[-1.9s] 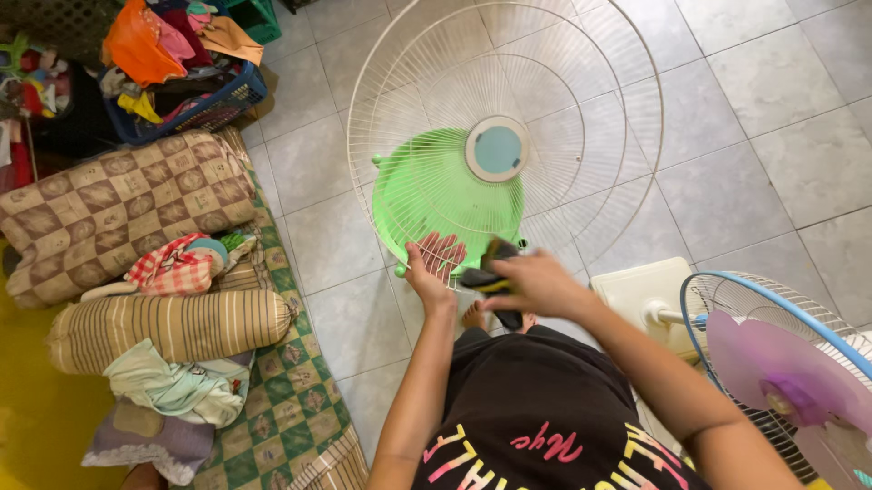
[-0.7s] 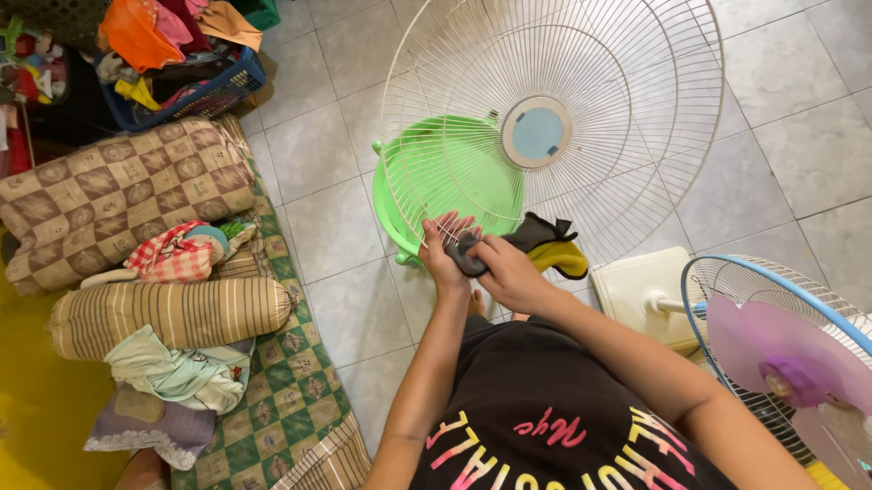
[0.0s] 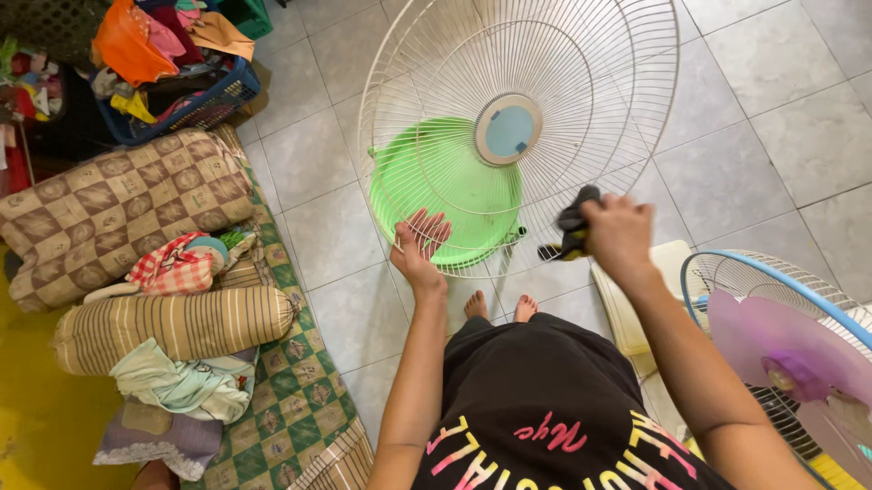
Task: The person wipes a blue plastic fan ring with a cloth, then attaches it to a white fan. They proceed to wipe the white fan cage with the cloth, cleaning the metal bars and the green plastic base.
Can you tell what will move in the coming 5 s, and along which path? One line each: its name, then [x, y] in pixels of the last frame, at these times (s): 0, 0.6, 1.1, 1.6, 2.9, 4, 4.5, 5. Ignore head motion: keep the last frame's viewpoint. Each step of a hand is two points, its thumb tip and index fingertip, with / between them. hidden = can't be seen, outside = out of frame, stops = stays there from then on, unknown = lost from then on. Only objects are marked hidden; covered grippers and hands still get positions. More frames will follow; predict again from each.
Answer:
white wire fan cage: [508, 129] [509, 123] [521, 138] [550, 139] [545, 137] [515, 122] [525, 133] [530, 150]
gray and yellow cloth: [575, 226] [545, 233] [529, 203] [502, 184] [532, 202] [573, 219] [551, 238] [560, 221]
left hand: [398, 225]/[423, 212] [390, 209]/[420, 201] [424, 236]/[452, 224] [441, 237]/[467, 226] [423, 220]/[455, 212] [401, 208]/[429, 199] [418, 206]/[429, 197] [415, 217]/[445, 210]
right hand: [583, 238]/[590, 218] [547, 257]/[536, 245] [523, 213]/[535, 187] [517, 187]/[521, 169] [547, 208]/[536, 195] [558, 225]/[553, 218] [548, 261]/[544, 256] [568, 231]/[592, 231]

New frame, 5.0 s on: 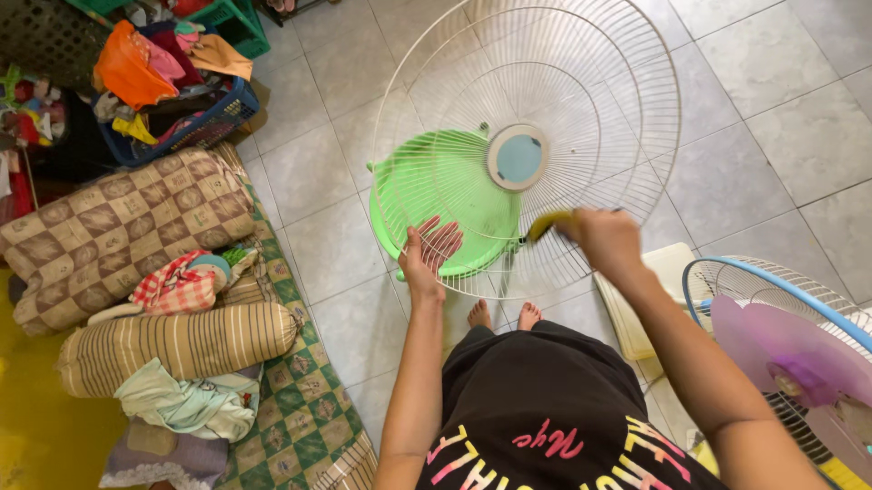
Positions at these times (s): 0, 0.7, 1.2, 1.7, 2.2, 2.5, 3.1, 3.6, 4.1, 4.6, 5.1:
white wire fan cage: [518, 157] [541, 155] [533, 163] [527, 158] [526, 161] [515, 159] [509, 153] [512, 156] [509, 152] [505, 154] [513, 159]
gray and yellow cloth: [552, 225] [512, 251] [513, 262] [550, 207] [543, 199] [551, 247] [539, 242] [549, 232] [548, 225] [573, 231] [566, 227]
left hand: [407, 227]/[437, 219] [429, 229]/[460, 221] [421, 235]/[453, 228] [417, 233]/[448, 227] [417, 234]/[448, 228] [412, 235]/[444, 228] [407, 236]/[440, 227] [409, 235]/[443, 228] [407, 235]/[439, 227] [407, 238]/[440, 229] [413, 238]/[445, 231]
right hand: [560, 234]/[583, 233] [508, 260]/[499, 244] [531, 263]/[511, 246] [598, 213]/[603, 191] [557, 223]/[564, 216] [576, 204]/[574, 199] [586, 211]/[579, 201] [604, 196]/[609, 188] [582, 207]/[585, 190] [565, 186]/[563, 164] [573, 191]/[591, 165]

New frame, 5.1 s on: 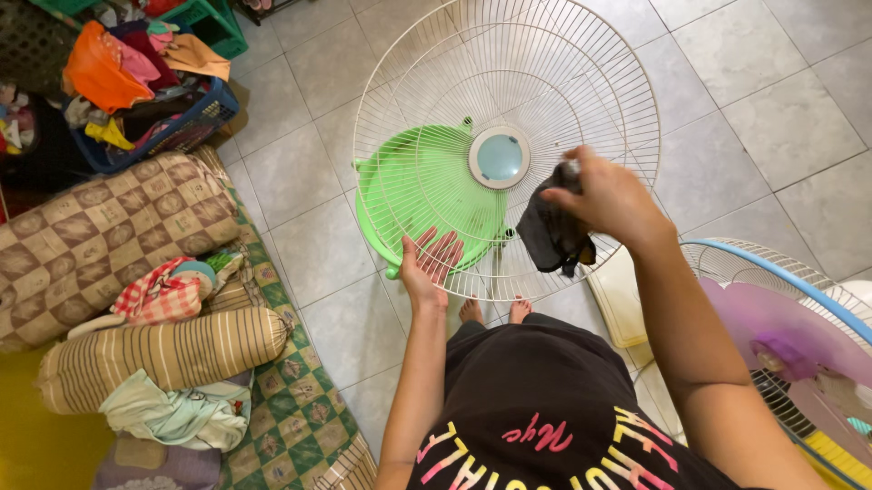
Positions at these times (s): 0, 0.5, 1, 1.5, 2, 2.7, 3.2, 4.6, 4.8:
white wire fan cage: [499, 157] [491, 149] [508, 144] [488, 129] [481, 140] [475, 156] [488, 165] [516, 152] [510, 148]
gray and yellow cloth: [553, 223] [559, 180] [532, 184] [484, 248] [493, 247] [521, 265] [462, 271] [501, 186] [466, 269]
left hand: [402, 239]/[434, 230] [400, 239]/[430, 228] [406, 235]/[438, 223] [392, 226]/[421, 211] [388, 229]/[418, 217] [366, 218]/[396, 214] [404, 251]/[430, 233] [404, 237]/[439, 221] [402, 230]/[433, 213]
right hand: [558, 187]/[576, 161] [561, 211]/[555, 182] [538, 207]/[531, 190] [498, 273]/[486, 252] [502, 262]/[490, 249] [534, 267]/[525, 258] [481, 287]/[468, 273] [516, 203]/[505, 188] [483, 285]/[469, 269]

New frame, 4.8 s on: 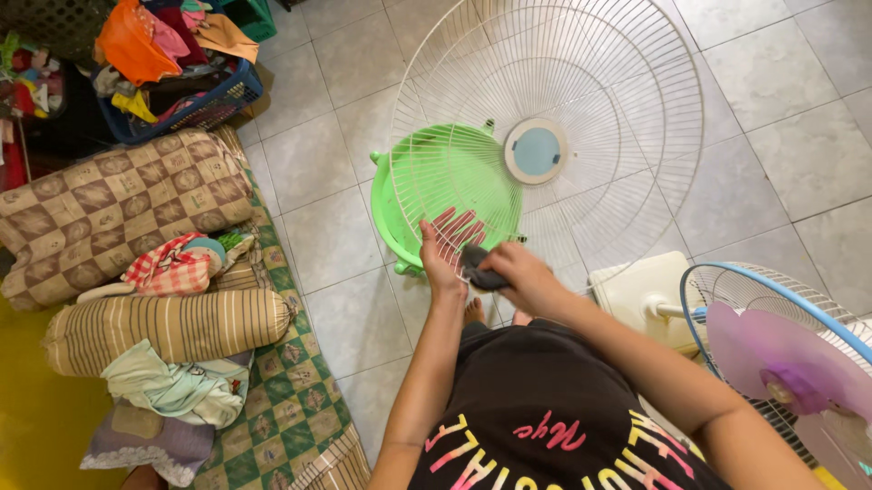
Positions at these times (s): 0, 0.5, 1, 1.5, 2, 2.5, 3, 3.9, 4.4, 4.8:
white wire fan cage: [535, 151] [536, 155] [527, 163] [527, 154] [519, 147] [509, 135] [546, 155] [555, 162] [541, 162] [529, 159]
gray and yellow cloth: [481, 268] [475, 275] [481, 280] [467, 271] [482, 274] [485, 265] [496, 220] [468, 255] [495, 267] [490, 289]
left hand: [420, 224]/[452, 210] [414, 222]/[447, 208] [411, 223]/[444, 213] [403, 211]/[437, 201] [391, 201]/[428, 192] [440, 230]/[455, 214] [429, 233]/[463, 217] [433, 233]/[466, 219] [419, 231]/[452, 217] [409, 221]/[442, 209]
right hand: [497, 285]/[484, 268] [496, 293]/[480, 275] [500, 303]/[487, 284] [479, 291]/[470, 272] [489, 301]/[488, 276] [501, 281]/[486, 266] [520, 235]/[502, 224] [486, 273]/[463, 252] [514, 270]/[488, 266] [516, 310]/[491, 293]

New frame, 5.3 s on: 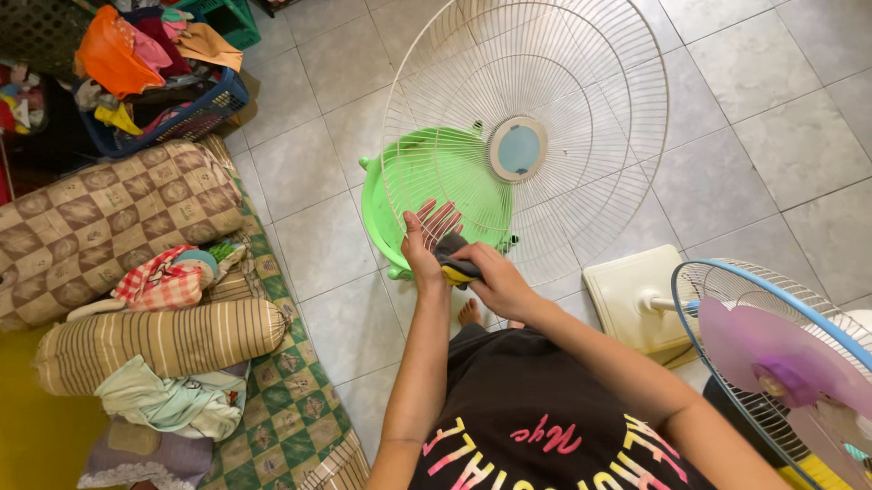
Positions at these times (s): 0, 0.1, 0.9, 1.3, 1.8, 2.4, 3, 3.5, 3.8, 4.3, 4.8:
white wire fan cage: [518, 148] [502, 149] [505, 151] [508, 135] [515, 159] [533, 152] [542, 155] [514, 151] [507, 150] [507, 142] [507, 138]
gray and yellow cloth: [456, 259] [496, 267] [488, 271] [514, 264] [513, 226] [517, 198] [469, 238] [514, 195] [485, 272] [501, 265] [482, 260]
left hand: [403, 215]/[431, 202] [383, 216]/[415, 202] [385, 205]/[417, 199] [407, 210]/[421, 195] [420, 244]/[448, 230] [429, 241]/[457, 227] [432, 235]/[459, 222] [412, 238]/[441, 224] [402, 233]/[432, 217] [397, 227]/[427, 211] [393, 224]/[422, 207]
right hand: [482, 283]/[464, 263] [516, 270]/[498, 264] [488, 306]/[490, 269] [525, 276]/[515, 268] [525, 240]/[519, 218] [523, 223]/[516, 206] [485, 245]/[469, 233] [530, 215]/[513, 205] [503, 277]/[485, 267] [520, 267]/[501, 260] [501, 277]/[482, 265]

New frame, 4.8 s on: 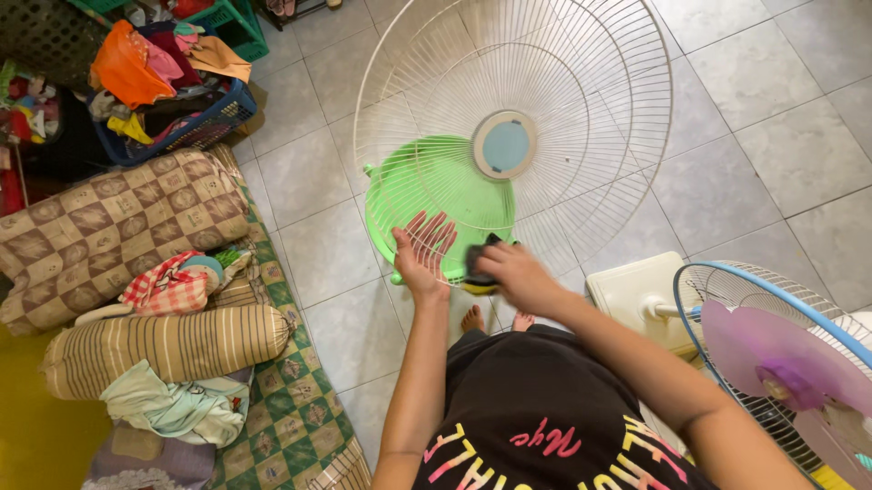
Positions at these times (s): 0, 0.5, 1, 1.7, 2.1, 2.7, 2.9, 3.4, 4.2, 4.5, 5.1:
white wire fan cage: [504, 144] [491, 149] [480, 140] [485, 129] [508, 157] [546, 168] [549, 165] [542, 155] [521, 149] [523, 148] [505, 146]
gray and yellow cloth: [481, 265] [486, 273] [494, 258] [505, 256] [530, 250] [528, 235] [514, 240] [496, 238] [484, 254] [489, 230] [506, 259]
left hand: [392, 231]/[421, 214] [385, 238]/[418, 219] [376, 231]/[410, 215] [431, 232]/[434, 214] [429, 249]/[447, 230] [444, 258]/[466, 239] [446, 252]/[468, 234] [443, 246]/[461, 228] [433, 243]/[448, 220] [430, 243]/[449, 222] [411, 237]/[431, 216]
right hand: [500, 282]/[481, 271] [506, 285]/[488, 280] [499, 287]/[495, 264] [513, 270]/[497, 261] [535, 253]/[531, 230] [537, 204]/[543, 177] [533, 223]/[539, 209] [504, 281]/[492, 255] [504, 286]/[489, 268] [510, 260]/[498, 247] [536, 267]/[516, 264]

